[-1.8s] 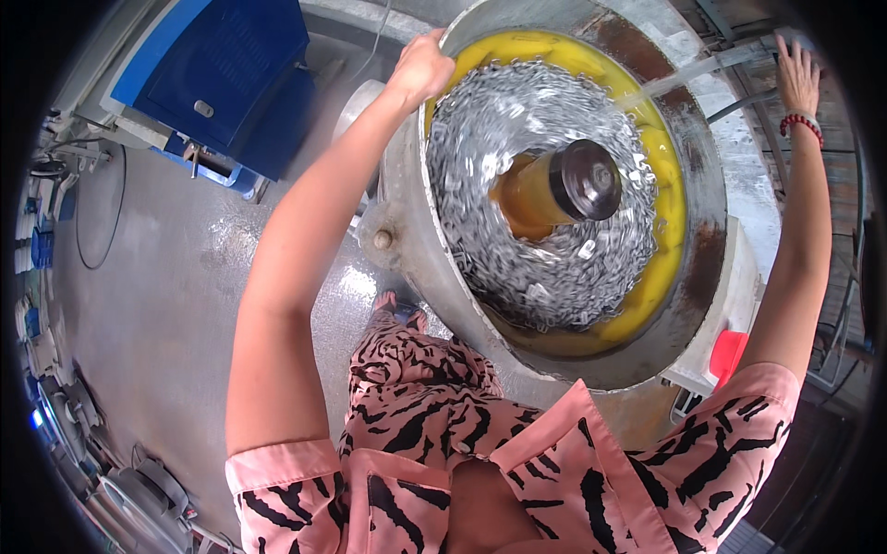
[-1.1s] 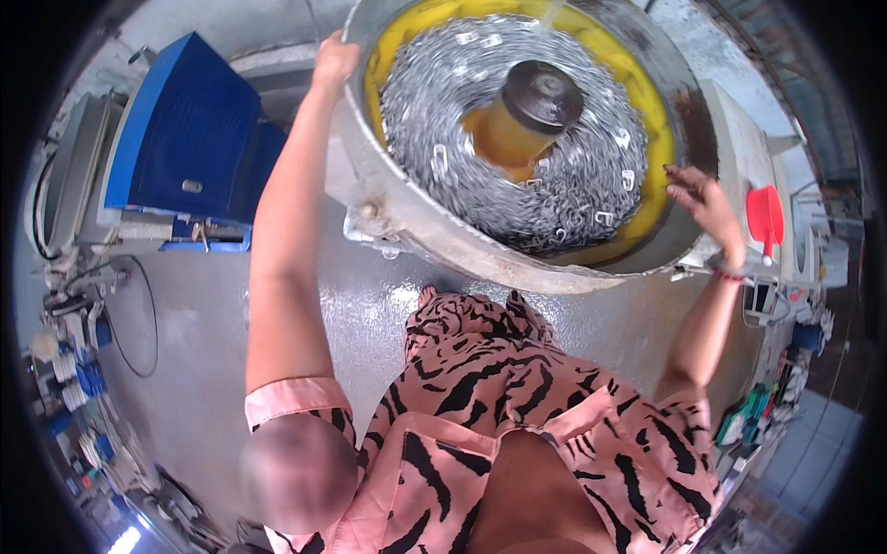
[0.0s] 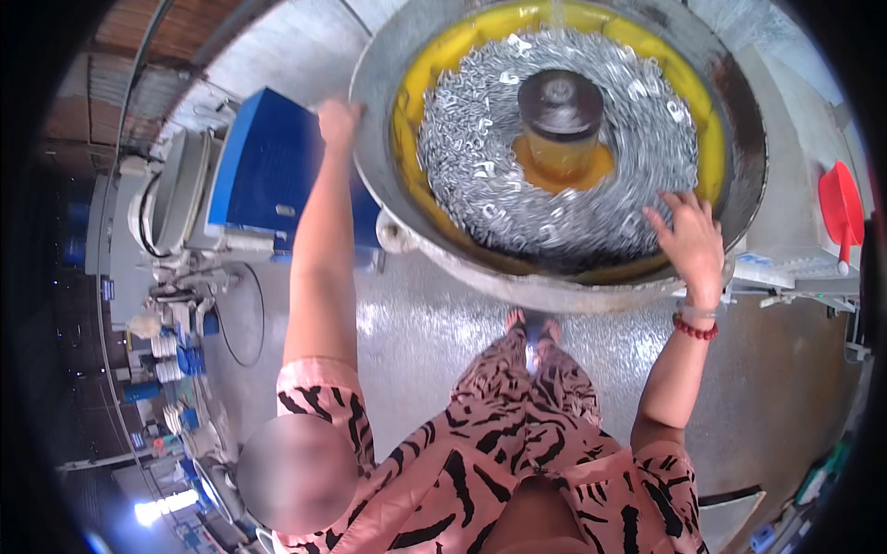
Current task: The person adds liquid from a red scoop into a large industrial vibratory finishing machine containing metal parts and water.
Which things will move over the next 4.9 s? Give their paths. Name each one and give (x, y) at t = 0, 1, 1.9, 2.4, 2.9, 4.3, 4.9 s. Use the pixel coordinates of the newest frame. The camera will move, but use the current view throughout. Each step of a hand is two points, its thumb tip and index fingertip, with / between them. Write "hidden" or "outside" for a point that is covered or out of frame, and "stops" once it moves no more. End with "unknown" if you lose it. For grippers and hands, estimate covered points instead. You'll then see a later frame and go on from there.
red drain valve lever: hidden hidden (466, 243) (475, 248) (476, 254) (438, 250) (438, 250)
left hand: (361, 106)/(350, 99) (333, 125)/(353, 119) (468, 276)/(469, 272) (485, 258)/(485, 248) (486, 255)/(485, 256) (335, 180)/(355, 173) (380, 110)/(366, 109)
right hand: (652, 216)/(667, 198) (700, 196)/(709, 217) (552, 201)/(580, 173) (562, 225)/(599, 203) (550, 217)/(583, 213) unknown

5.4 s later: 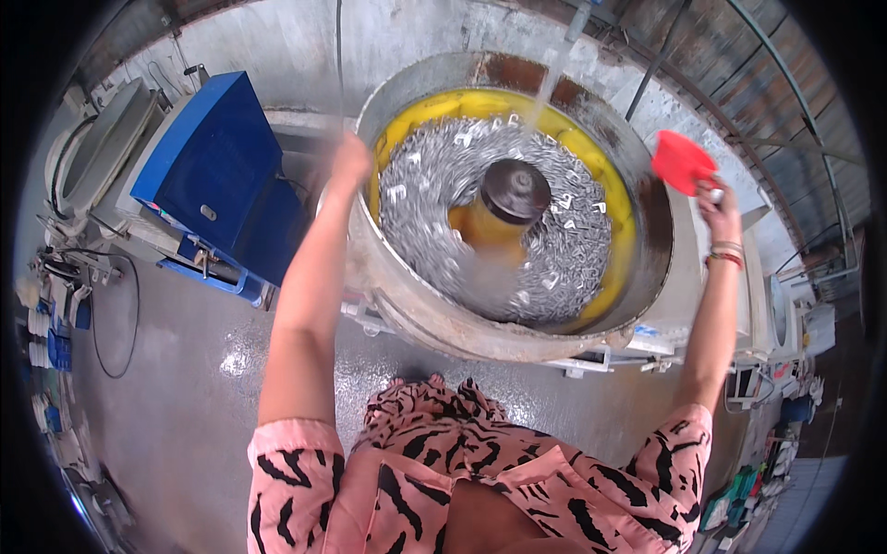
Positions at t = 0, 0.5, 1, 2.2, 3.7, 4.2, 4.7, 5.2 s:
red plastic scoop: (683, 163) (558, 122) (550, 121) (460, 215) (562, 145) (626, 208) (540, 131) (550, 133)
right hand: (708, 175)/(706, 179) (567, 126)/(567, 132) (577, 125)/(572, 129) (523, 206)/(510, 200) (590, 159)/(584, 165) (644, 195)/(649, 192) (567, 130)/(566, 136) (583, 138)/(581, 146)

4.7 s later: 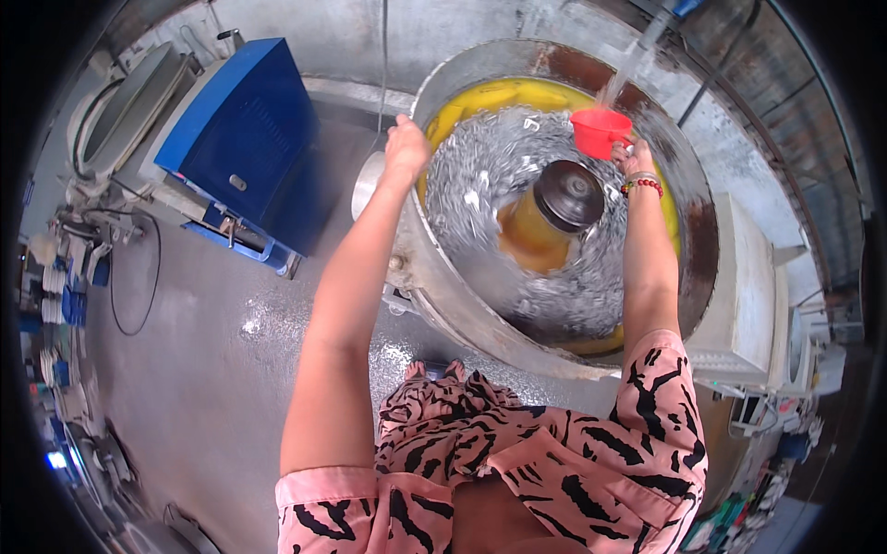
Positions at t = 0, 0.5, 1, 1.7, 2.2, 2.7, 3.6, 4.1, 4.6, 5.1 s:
red plastic scoop: (600, 133) (610, 137) (684, 174) (608, 130) (612, 125) (680, 160) (615, 130) (628, 131) (665, 181) (709, 245)
left hand: (413, 137)/(403, 125) (416, 135)/(405, 123) (415, 130)/(398, 117) (422, 132)/(404, 120) (419, 133)/(403, 121) (417, 129)/(398, 117) (417, 132)/(403, 121) (422, 131)/(406, 120) (380, 116)/(377, 117) (316, 322)/(317, 323)
right hand: (626, 135)/(625, 142) (641, 146)/(639, 154) (716, 199)/(712, 204) (631, 136)/(632, 145) (640, 137)/(638, 145) (704, 186)/(701, 190) (641, 138)/(641, 146) (654, 146)/(651, 153) (685, 233)/(694, 206) (687, 304)/(686, 300)

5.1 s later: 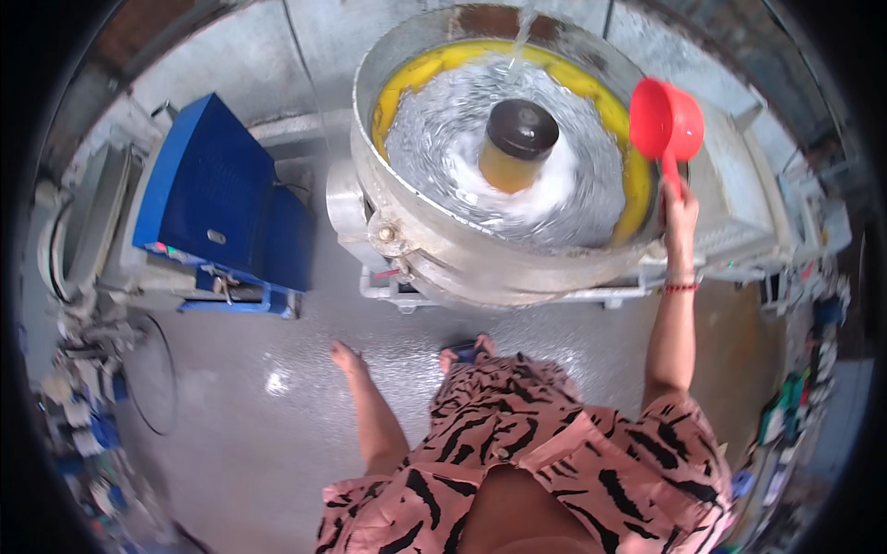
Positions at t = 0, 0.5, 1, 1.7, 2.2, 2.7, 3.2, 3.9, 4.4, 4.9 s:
red plastic scoop: (665, 122) (650, 127) (675, 128) (694, 137) (692, 147) (695, 146) (707, 161) (713, 159) (711, 143) (682, 117)
left hand: (337, 337)/(338, 339) (375, 367)/(375, 365) (402, 347)/(403, 345) (403, 279)/(400, 278) (343, 232)/(338, 233) outside outside (581, 5)/outside (392, 128)/(342, 134) (387, 135)/(339, 139)
right hand: (669, 180)/(667, 179) (647, 190)/(648, 195) (659, 193)/(669, 194) (681, 212)/(688, 214) (669, 209)/(675, 208) (656, 203)/(667, 200) (663, 207)/(676, 204) (663, 202)/(675, 203) (656, 192)/(670, 195) (672, 174)/(675, 170)

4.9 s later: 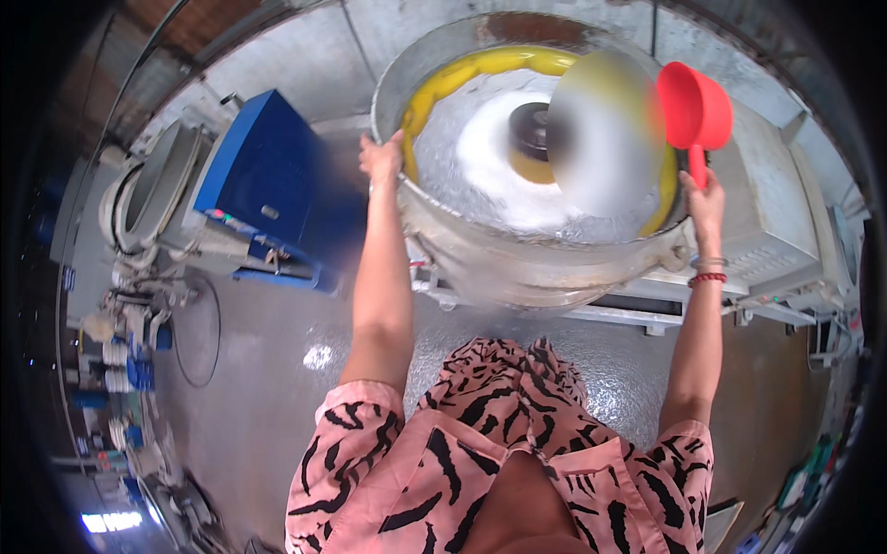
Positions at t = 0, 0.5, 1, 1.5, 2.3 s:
left hand: (401, 134)/(362, 137) (406, 146)/(367, 136) (400, 150)/(363, 137) (400, 151)/(377, 134) (389, 150)/(386, 145)

